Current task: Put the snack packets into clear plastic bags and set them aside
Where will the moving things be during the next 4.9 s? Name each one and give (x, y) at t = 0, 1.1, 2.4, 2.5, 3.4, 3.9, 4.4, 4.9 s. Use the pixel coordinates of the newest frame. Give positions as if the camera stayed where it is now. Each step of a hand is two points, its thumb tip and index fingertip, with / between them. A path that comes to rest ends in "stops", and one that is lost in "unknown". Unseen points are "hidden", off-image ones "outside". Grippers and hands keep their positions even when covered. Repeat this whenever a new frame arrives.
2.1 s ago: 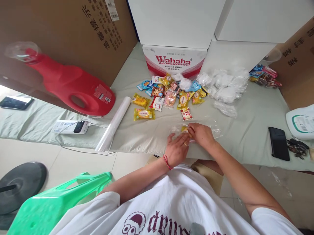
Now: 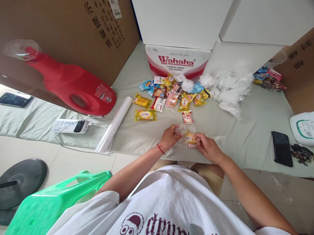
yellow and pink snack packets: (191, 140) (194, 138) (204, 142) (207, 141) (261, 121) (269, 100) (275, 83) (275, 83)
clear plastic wrap: (195, 139) (201, 141) (204, 143) (207, 141) (261, 120) (269, 99) (275, 82) (275, 82)
clear plastic wrap: (230, 109) (230, 109) (230, 109) (230, 109) (230, 109) (230, 109) (230, 109) (212, 117)
left hand: (182, 135)/(180, 128) (190, 137)/(190, 138) (202, 145)/(201, 142) (205, 149)/(208, 149) (155, 137)/(157, 132) (156, 137)/(159, 135) (156, 137)/(159, 135) (174, 136)/(174, 135)
right hand: (198, 144)/(192, 135) (193, 147)/(185, 146) (208, 147)/(204, 147) (209, 149)/(205, 143) (264, 117)/(263, 121) unknown

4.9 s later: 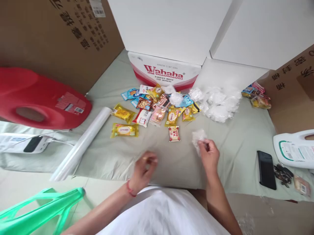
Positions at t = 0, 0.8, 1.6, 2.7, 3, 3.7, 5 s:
clear plastic wrap: (199, 140) (174, 162) (174, 164) (169, 161) (172, 167) (166, 165) (186, 158)
left hand: (157, 159)/(157, 158) (160, 151)/(155, 152) (154, 144)/(150, 152) (154, 155)/(160, 160) (164, 160)/(160, 163) (162, 161)/(168, 169) (160, 163)/(165, 149)
right hand: (199, 142)/(200, 143) (187, 159)/(188, 160) (200, 163)/(201, 162) (181, 169)/(182, 170) (178, 175)/(182, 167) (171, 165)/(170, 163) (210, 133)/(209, 132)

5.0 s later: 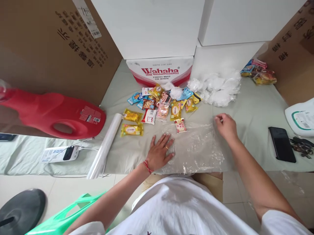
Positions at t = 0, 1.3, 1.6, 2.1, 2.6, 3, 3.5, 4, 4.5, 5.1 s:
clear plastic wrap: (195, 145) (193, 149) (190, 150) (189, 150) (188, 149) (187, 150) (185, 151) (185, 148) (184, 141) (190, 146)
yellow packet with black stripe: (196, 99) (196, 99) (196, 99) (196, 99) (196, 99) (196, 99) (196, 99) (196, 99) (196, 99) (185, 145)
yellow packet with black stripe: (183, 103) (183, 103) (182, 103) (195, 114) (183, 142) (184, 144) (182, 149) (184, 149) (184, 149) (183, 145)
small golden cake packet: (190, 106) (190, 115) (193, 118) stops
left hand: (173, 154)/(174, 140) (170, 170)/(168, 145) (170, 168)/(163, 141) (170, 169)/(164, 141) (169, 166)/(164, 141) (169, 165)/(164, 141) (167, 166)/(164, 145) (159, 172)/(164, 171) (145, 133)/(143, 129) (178, 148)/(179, 144)
right hand: (215, 118)/(214, 118) (192, 123)/(190, 122) (181, 103)/(186, 102) (195, 117)/(195, 113) (187, 150)/(182, 136) (185, 152)/(180, 140) (184, 157)/(179, 143) (203, 171)/(197, 170) (205, 139)/(204, 136) (186, 133)/(185, 133)

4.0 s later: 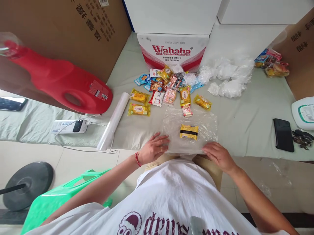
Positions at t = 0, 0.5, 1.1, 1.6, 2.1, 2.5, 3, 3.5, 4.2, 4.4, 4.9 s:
clear plastic wrap: (190, 131) (189, 125) (195, 128) (185, 129) (184, 130) (183, 133) (185, 132) (184, 131) (180, 128) stops
yellow packet with black stripe: (189, 133) (189, 133) (188, 130) (185, 128) (185, 129) (185, 133) (186, 132) (185, 132) (185, 134) (183, 133) (184, 129)
yellow packet with black stripe: (189, 132) (189, 132) (188, 128) (185, 127) (185, 128) (185, 131) (187, 131) (186, 131) (186, 133) (184, 132) (183, 128)
left hand: (164, 150)/(169, 150) (152, 113)/(150, 109) (183, 129)/(185, 127) (178, 126)/(175, 121) (178, 121)/(172, 119) (172, 126)/(171, 120) (180, 123)/(177, 107) (178, 116)/(173, 114) (180, 125)/(169, 115) (179, 124)/(173, 117) (184, 126)/(182, 126)
right hand: (206, 152)/(200, 151) (210, 123)/(209, 121) (193, 116)/(191, 116) (193, 141)/(181, 136) (195, 140)/(183, 139) (196, 140)/(184, 125) (186, 129)/(188, 120) (189, 121)/(188, 123) (186, 126)/(181, 123) (185, 131)/(178, 127) (186, 135)/(179, 132)

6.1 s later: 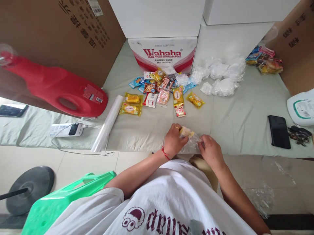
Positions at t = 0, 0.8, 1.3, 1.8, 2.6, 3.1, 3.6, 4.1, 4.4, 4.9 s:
clear plastic wrap: (189, 137) (222, 123) (256, 80) (252, 61) (250, 67) stops
yellow packet with black stripe: (186, 133) (222, 123) (256, 80) (252, 61) (250, 67) stops
yellow packet with black stripe: (186, 133) (222, 122) (256, 79) (252, 60) (250, 66) stops
clear plastic wrap: (207, 88) (207, 88) (207, 88) (207, 88) (195, 114) (182, 123) (181, 124) (187, 122) (188, 130) (181, 123)
left hand: (187, 137)/(185, 132) (175, 141)/(181, 134) unknown
right hand: (198, 143)/(198, 143) (228, 127)/(226, 126) (262, 81)/(260, 83) (259, 61)/(256, 63) (200, 116)/(195, 115) (193, 129)/(192, 129) (185, 125)/(183, 125) (199, 132)/(198, 131) (193, 127)/(193, 126) (190, 124)/(191, 124)

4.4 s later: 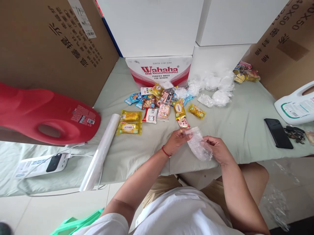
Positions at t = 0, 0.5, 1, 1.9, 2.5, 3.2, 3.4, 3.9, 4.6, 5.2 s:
clear plastic wrap: (199, 144) (190, 137) (187, 135) (198, 134) (190, 138) (200, 139) (200, 141) (188, 145) (186, 138) (180, 150)
left hand: (192, 136)/(189, 132) (184, 127)/(182, 132) (180, 123)/(177, 129) (175, 121)/(173, 126) (178, 123)/(175, 127) (178, 126)/(175, 129) (180, 131)/(177, 134) (181, 127)/(179, 128) (162, 128)/(159, 137) (160, 139)/(160, 144)
right hand: (203, 140)/(201, 138) (199, 136)/(199, 136) (204, 132)/(204, 131) (231, 136)/(231, 137) (191, 138)/(188, 133) (237, 159)/(231, 156) (228, 151)/(226, 141) (201, 140)/(194, 141) (215, 143)/(209, 148) (198, 157)/(191, 160)

